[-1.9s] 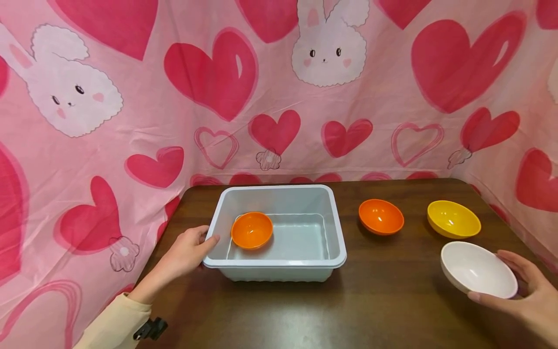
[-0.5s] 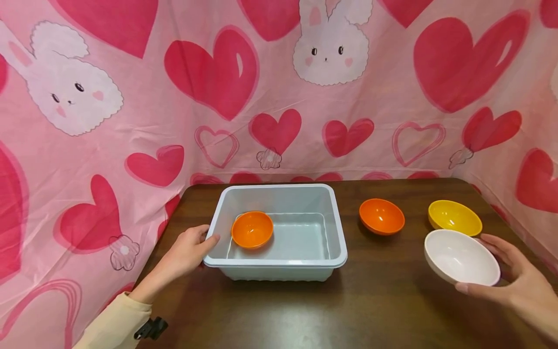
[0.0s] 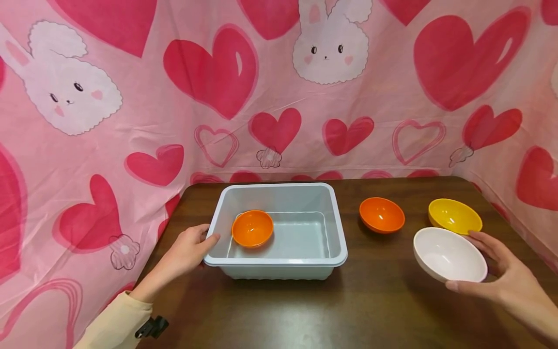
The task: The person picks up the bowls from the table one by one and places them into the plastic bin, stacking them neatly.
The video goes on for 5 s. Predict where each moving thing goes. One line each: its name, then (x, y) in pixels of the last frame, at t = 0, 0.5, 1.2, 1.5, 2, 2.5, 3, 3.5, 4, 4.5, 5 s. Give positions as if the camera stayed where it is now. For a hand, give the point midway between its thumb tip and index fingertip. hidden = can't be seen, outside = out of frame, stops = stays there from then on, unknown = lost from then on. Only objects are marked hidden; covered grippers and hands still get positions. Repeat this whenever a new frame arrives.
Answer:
white bowl: (450, 257) (438, 249) (433, 239) (434, 237) (430, 235) (423, 226) (410, 215) (394, 210) (378, 203) (358, 195) (338, 195)
right hand: (465, 256) (451, 249) (448, 238) (449, 237) (443, 234) (436, 226) (423, 215) (406, 208) (388, 201) (366, 191) (345, 192)

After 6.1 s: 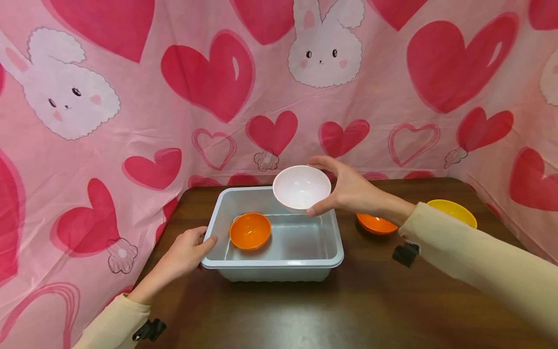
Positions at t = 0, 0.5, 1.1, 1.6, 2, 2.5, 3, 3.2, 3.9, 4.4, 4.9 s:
white bowl: (302, 188) (286, 182) (268, 183) (253, 188) (245, 192) (245, 203) (247, 209) (246, 210) (244, 220) stops
right hand: (308, 185) (290, 179) (272, 179) (256, 185) (247, 189) (248, 198) (250, 204) (248, 206) (247, 216) stops

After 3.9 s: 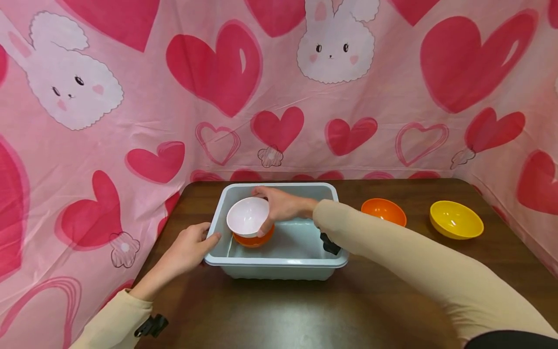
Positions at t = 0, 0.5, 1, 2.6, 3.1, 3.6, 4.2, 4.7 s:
right hand: (252, 213) (254, 216) (253, 217) (253, 224) (254, 228) stops

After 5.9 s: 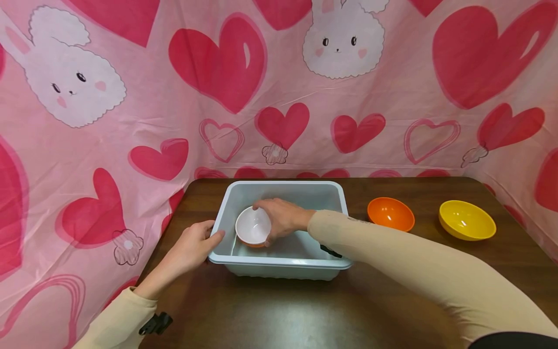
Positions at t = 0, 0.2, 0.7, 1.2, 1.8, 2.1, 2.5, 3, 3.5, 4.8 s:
right hand: (258, 228) (259, 230) (260, 232) (258, 227) (253, 216) (258, 212) (266, 205) (277, 208) (295, 208) (336, 206)

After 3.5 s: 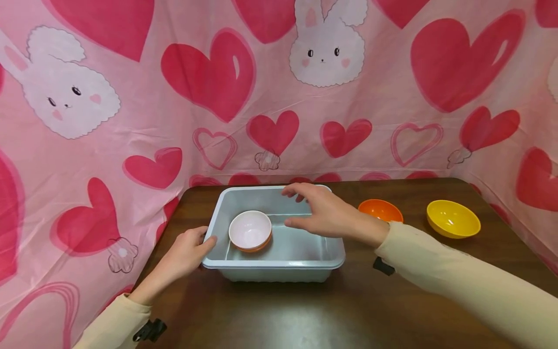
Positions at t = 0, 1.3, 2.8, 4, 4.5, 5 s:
right hand: (284, 210) (322, 207) (363, 210) (386, 212) (388, 217) (386, 217)

